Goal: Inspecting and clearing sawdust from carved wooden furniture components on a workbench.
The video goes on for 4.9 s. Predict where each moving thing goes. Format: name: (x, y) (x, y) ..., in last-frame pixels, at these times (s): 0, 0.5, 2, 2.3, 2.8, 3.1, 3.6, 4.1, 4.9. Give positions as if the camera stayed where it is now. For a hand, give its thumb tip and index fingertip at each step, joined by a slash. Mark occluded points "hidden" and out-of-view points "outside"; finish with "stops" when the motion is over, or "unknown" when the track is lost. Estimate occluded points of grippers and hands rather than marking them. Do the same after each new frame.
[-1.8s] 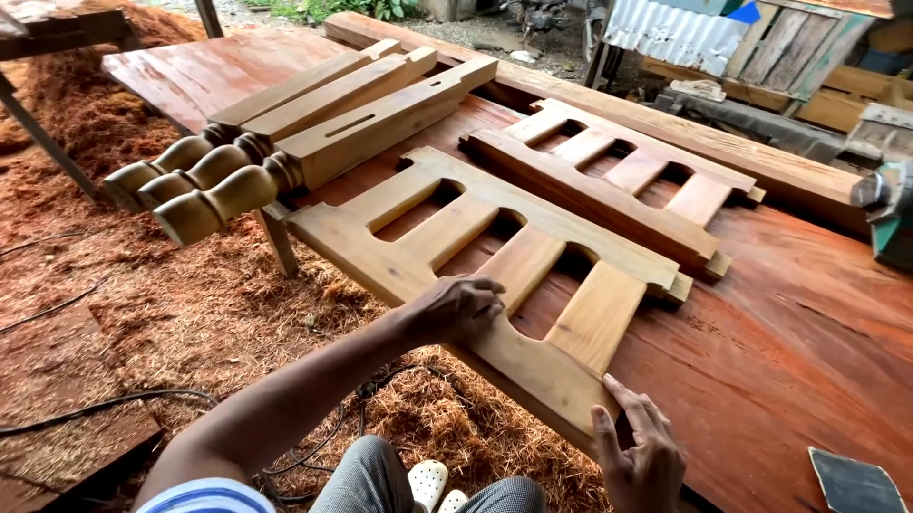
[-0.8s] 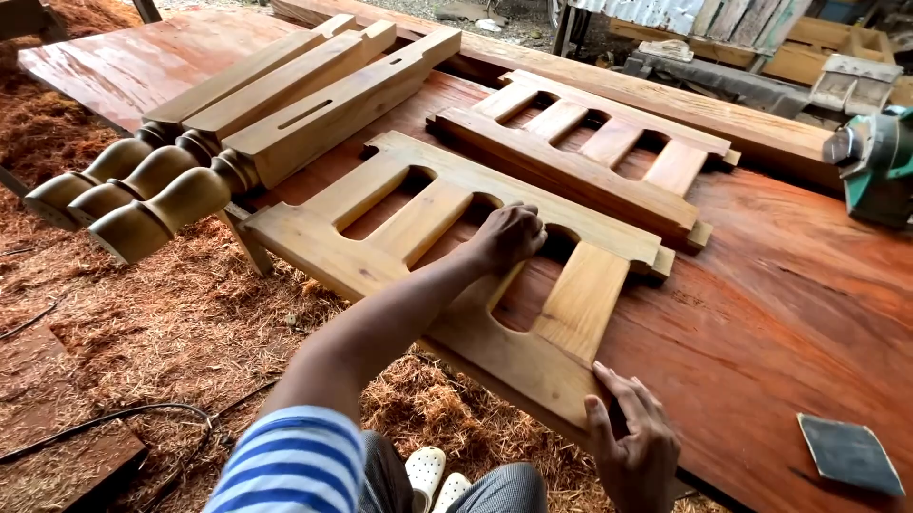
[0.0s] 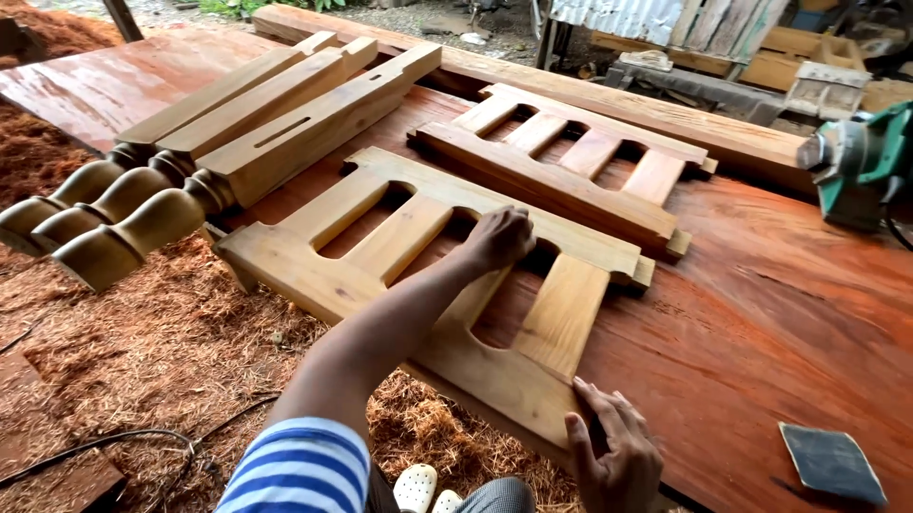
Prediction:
small folded dark sandpaper piece: hidden (462, 340) hidden hidden (466, 310) (449, 316) (421, 325) (436, 304) (459, 274)
left hand: (534, 236)/(519, 241) (478, 335)/(456, 345) (525, 232)/(514, 233) (518, 256)/(506, 257) (474, 307)/(453, 314) (518, 224)/(506, 226) (436, 318)/(418, 326) (494, 226)/(481, 232) (470, 272)/(452, 276)

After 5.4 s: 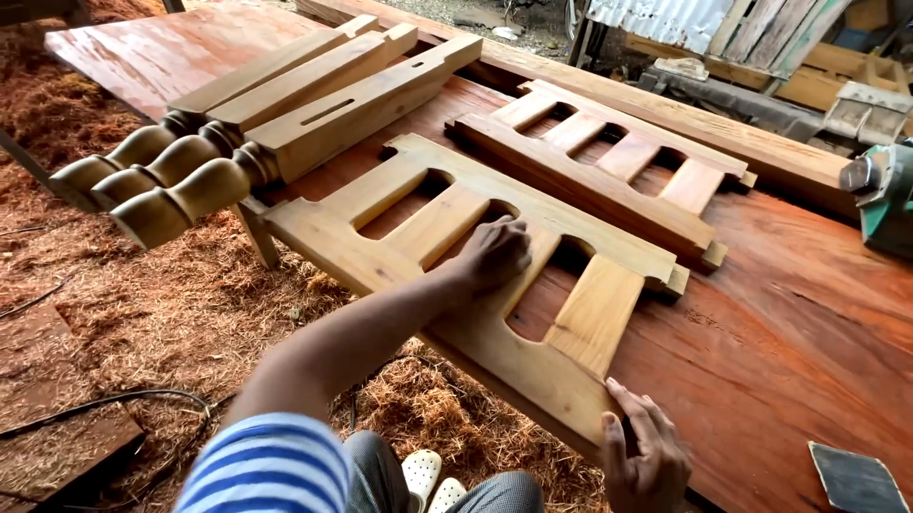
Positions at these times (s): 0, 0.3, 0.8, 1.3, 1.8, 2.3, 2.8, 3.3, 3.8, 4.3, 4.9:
small folded dark sandpaper piece: (482, 291) (468, 311) (476, 319) (484, 328) (494, 323) (505, 318) (492, 317) (479, 317) (474, 314) (470, 310) (469, 303)
left hand: (528, 252)/(515, 254) (482, 308)/(468, 311) (552, 223)/(539, 224) (500, 323)/(485, 328) (573, 252)/(561, 250) (520, 324)/(504, 320) (569, 236)/(553, 237) (497, 320)/(487, 319) (564, 225)/(551, 225) (487, 311)/(470, 314) (549, 222)/(538, 219)

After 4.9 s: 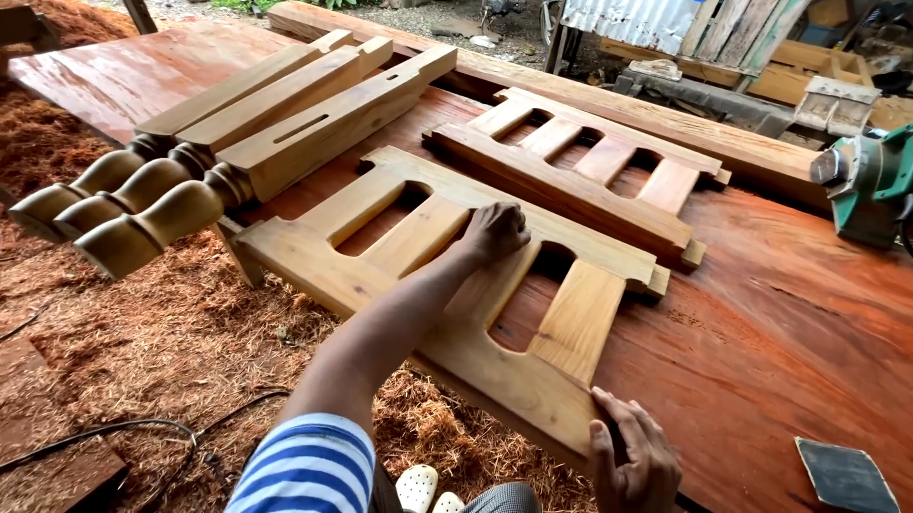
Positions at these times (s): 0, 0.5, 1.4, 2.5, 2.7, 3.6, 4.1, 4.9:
small folded dark sandpaper piece: (447, 317) (446, 311) (436, 328) (440, 338) (488, 291) (477, 322) (457, 324) (424, 326)
left hand: (527, 228)/(516, 225) (463, 309)/(447, 315) (452, 329)/(439, 334) (462, 337)/(446, 340) (497, 292)/(475, 294) (495, 324)/(479, 326) (532, 253)/(517, 255) (442, 321)/(433, 324)
right hand: (599, 421)/(604, 392) (600, 424)/(602, 396) (599, 429)/(602, 399) (598, 427)/(599, 398) (595, 422)/(599, 394) (596, 425)/(603, 396) (595, 426)/(601, 396) (479, 308)/(474, 274)

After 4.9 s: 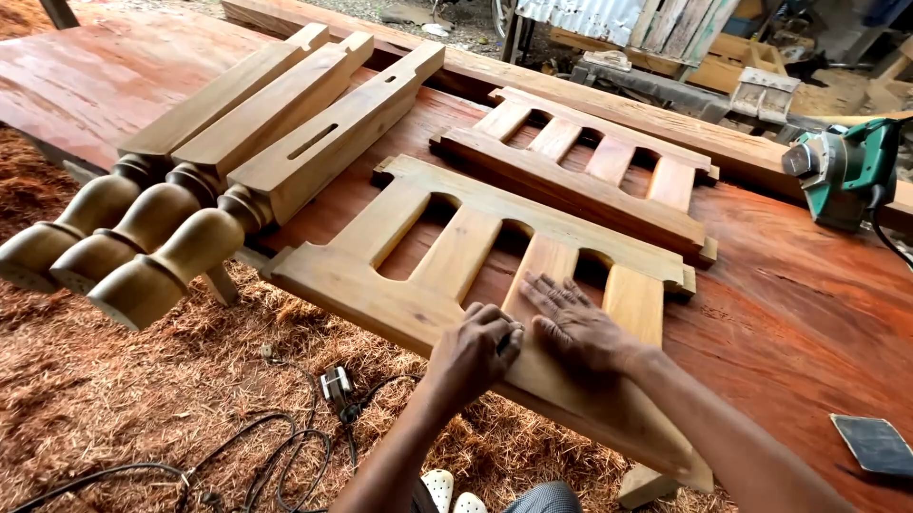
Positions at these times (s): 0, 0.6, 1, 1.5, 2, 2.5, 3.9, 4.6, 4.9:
small folded dark sandpaper piece: (504, 343) (509, 328) (508, 315) hidden hidden hidden hidden hidden hidden
left hand: (520, 336)/(506, 340) (533, 318)/(518, 337) (462, 240)/(487, 243) (428, 253)/(404, 214) (425, 264)/(408, 225) (420, 271)/(406, 234) (421, 253)/(411, 227) (422, 264)/(414, 239) (429, 254)/(421, 232)
right hand: (540, 318)/(525, 284) (563, 231)/(563, 215) (565, 222)/(565, 214) (477, 283)/(506, 249) (518, 214)/(547, 192) (505, 291)/(510, 258) (536, 204)/(551, 183) (487, 260)/(498, 233) (532, 209)/(542, 185)

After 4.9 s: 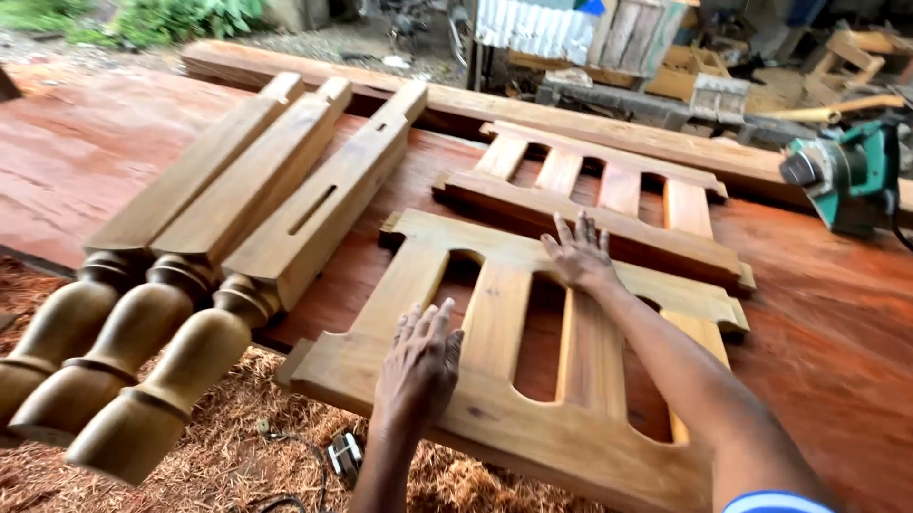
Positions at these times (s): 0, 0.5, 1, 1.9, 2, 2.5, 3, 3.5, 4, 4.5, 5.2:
left hand: (458, 329)/(440, 301) (450, 325)/(440, 303) (452, 332)/(444, 308) (456, 326)/(452, 312) (454, 325)/(448, 310) (458, 332)/(452, 324) (456, 328)/(449, 317) (448, 321)/(444, 312) (457, 335)/(451, 325) (453, 321)/(448, 310) (455, 332)/(448, 316)
right hand: (546, 248)/(551, 220) (535, 271)/(549, 240) (518, 350)/(523, 307) (547, 248)/(564, 222) (548, 250)/(560, 224) (527, 345)/(527, 305) (548, 259)/(561, 231) (539, 267)/(549, 241) (533, 342)/(528, 298) (557, 234)/(574, 212) (559, 360)/(543, 316)

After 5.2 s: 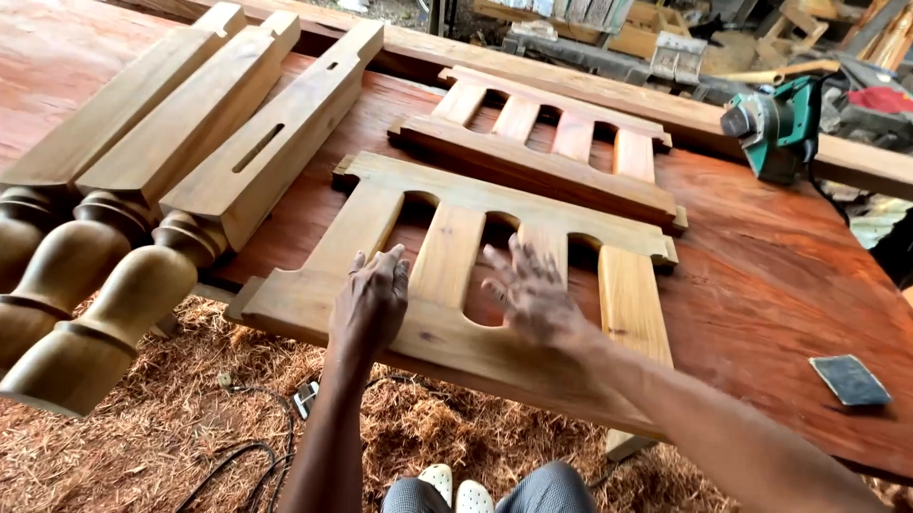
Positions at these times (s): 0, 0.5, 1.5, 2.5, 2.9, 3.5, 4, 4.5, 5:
left hand: (403, 260)/(397, 248) (404, 252)/(399, 240) (410, 253)/(403, 240) (406, 256)/(398, 246) (410, 253)/(402, 242) (401, 258)/(395, 249) (408, 245)/(399, 231) (409, 242)/(404, 232) (413, 240)/(408, 234)
right hand: (502, 284)/(488, 247) (517, 183)/(532, 160) (503, 193)/(517, 168) (478, 224)/(495, 192) (505, 181)/(519, 158) (573, 262)/(582, 231) (587, 229)/(568, 215) (581, 217)/(585, 191) (574, 252)/(579, 220)

